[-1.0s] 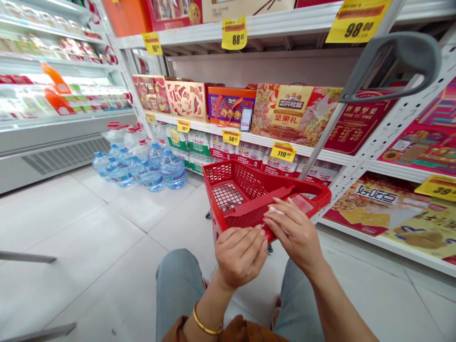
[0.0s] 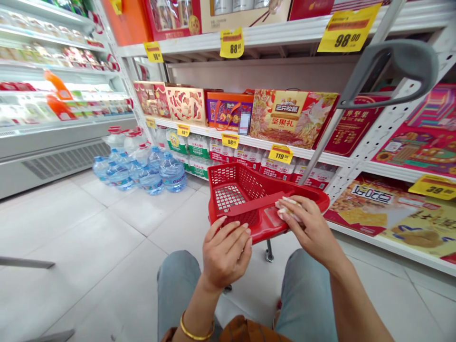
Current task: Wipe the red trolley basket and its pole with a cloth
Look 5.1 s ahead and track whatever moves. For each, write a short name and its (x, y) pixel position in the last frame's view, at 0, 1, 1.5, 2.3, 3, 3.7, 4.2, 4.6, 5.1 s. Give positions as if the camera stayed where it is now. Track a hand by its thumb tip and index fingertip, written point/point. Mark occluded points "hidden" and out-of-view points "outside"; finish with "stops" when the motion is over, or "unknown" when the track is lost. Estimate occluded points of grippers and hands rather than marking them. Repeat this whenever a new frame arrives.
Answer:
red shopping trolley with pole: (253, 199) (254, 198) (254, 199) (254, 198) (249, 198) (244, 195) (238, 193) (236, 192) (233, 191)
small whitish patterned cloth: (286, 205) (281, 206) (264, 212) (293, 206) (277, 213) (293, 214) (273, 218) (282, 210) (294, 202)
left hand: (249, 238)/(255, 232) (264, 235)/(261, 221) (258, 236)/(259, 222) (255, 235)/(257, 221) (268, 230)/(268, 211) (265, 227)/(264, 211) (256, 224)/(257, 210) (258, 222)/(258, 208) (255, 219)/(254, 206)
right hand: (284, 215)/(278, 202) (281, 212)/(275, 204) (263, 224)/(257, 212) (289, 214)/(284, 203) (273, 228)/(269, 212) (292, 226)/(288, 213) (268, 228)/(262, 216) (279, 219)/(274, 210) (286, 211)/(284, 201)

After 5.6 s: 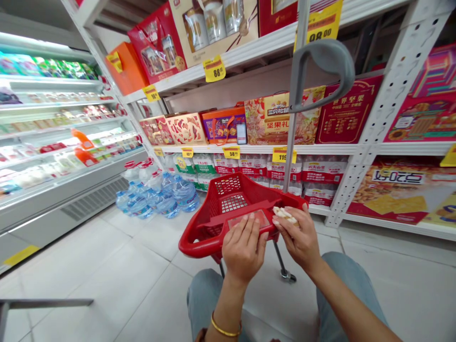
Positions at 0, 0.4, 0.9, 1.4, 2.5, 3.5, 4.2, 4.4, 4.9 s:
red shopping trolley with pole: (239, 207) (235, 209) (231, 210) (230, 211) (222, 217) (222, 218) (225, 218) stops
small whitish patterned cloth: (284, 215) (293, 211) (292, 208) (281, 213) (265, 221) (262, 231) (261, 227) (261, 229) (267, 223)
left hand: (264, 233)/(261, 220) (260, 233)/(258, 220) (250, 236)/(250, 223) (248, 238)/(248, 225) (206, 242)/(212, 234) (257, 246)/(257, 234) (256, 247)/(257, 238) stops
right hand: (279, 225)/(274, 219) (288, 220)/(283, 213) (284, 219)/(279, 211) (277, 223)/(271, 216) (260, 232)/(254, 224) (265, 240)/(255, 235) (269, 231)/(260, 226) (268, 239)/(258, 235) (274, 228)/(265, 222)

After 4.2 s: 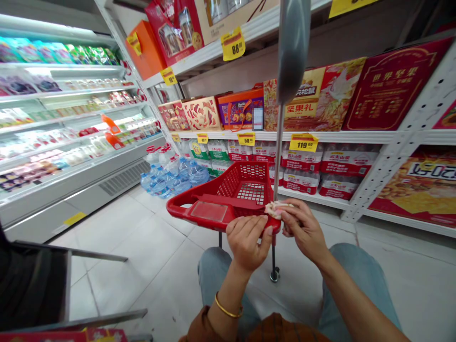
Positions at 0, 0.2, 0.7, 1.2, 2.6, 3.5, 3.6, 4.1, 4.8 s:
red shopping trolley with pole: (240, 199) (241, 197) (242, 197) (247, 196) (257, 191) (255, 196) (255, 197) (255, 195) (251, 194)
small whitish patterned cloth: (275, 210) (274, 212) (281, 207) (278, 160) (273, 219) (274, 206) (274, 207) (266, 224) (260, 215)
left hand: (269, 227)/(270, 219) (268, 226)/(270, 219) (266, 228)/(270, 221) (270, 222)/(273, 211) (274, 237)/(257, 201) (271, 231)/(265, 205) (269, 232)/(263, 205) (269, 237)/(262, 207) (254, 233)/(255, 212)
right hand: (282, 214)/(274, 209) (281, 221)/(271, 216) (287, 212)/(279, 207) (286, 160)/(281, 141) (273, 231)/(264, 218) (278, 208)/(269, 202) (279, 208)/(270, 201) (264, 224)/(255, 222) (264, 215)/(256, 215)

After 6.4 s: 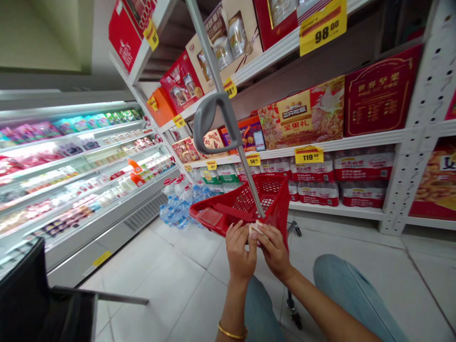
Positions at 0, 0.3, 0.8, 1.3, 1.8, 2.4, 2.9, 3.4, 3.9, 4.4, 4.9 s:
small whitish patterned cloth: (255, 230) (263, 224) (261, 222) (245, 166) (253, 193) (260, 222) (265, 226) (265, 209) (264, 213) (262, 227) (249, 226)
left hand: (253, 234)/(255, 226) (251, 231)/(252, 223) (247, 231)/(250, 222) (247, 228)/(251, 223) (248, 226)/(250, 218) (264, 224)/(253, 208) (262, 226)/(259, 213) (257, 229)/(260, 216) (250, 233)/(256, 223) (255, 241)/(242, 219) (253, 237)/(250, 226)
right hand: (261, 241)/(254, 233) (268, 232)/(262, 222) (268, 230)/(261, 221) (244, 163)/(243, 151) (250, 190)/(248, 180) (262, 231)/(257, 216) (269, 226)/(264, 214) (269, 210)/(259, 210) (268, 213)/(259, 212) (266, 220)/(257, 215) (253, 223)/(261, 216)

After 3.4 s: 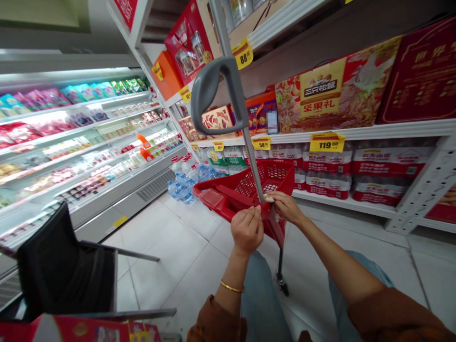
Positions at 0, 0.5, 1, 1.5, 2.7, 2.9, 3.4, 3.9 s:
red shopping trolley with pole: (252, 191) (252, 194) (255, 199) (255, 193) (256, 194) (256, 195) (261, 197) (268, 192)
small whitish patterned cloth: (269, 198) (268, 201) (265, 216) (252, 216) (250, 215) (252, 210) (273, 186) (244, 139)
left hand: (259, 218)/(264, 206) (252, 221)/(259, 212) (256, 229)/(245, 207) (254, 225)/(253, 214) (255, 223)/(252, 211) (255, 226)/(256, 211) (259, 210)/(246, 185) (266, 191)/(255, 141)
right hand: (274, 199)/(264, 198) (273, 202)/(263, 200) (269, 210)/(260, 204) (256, 214)/(265, 207) (253, 242)/(248, 217) (254, 235)/(251, 219) (279, 187)/(277, 173) (248, 179)/(243, 161)

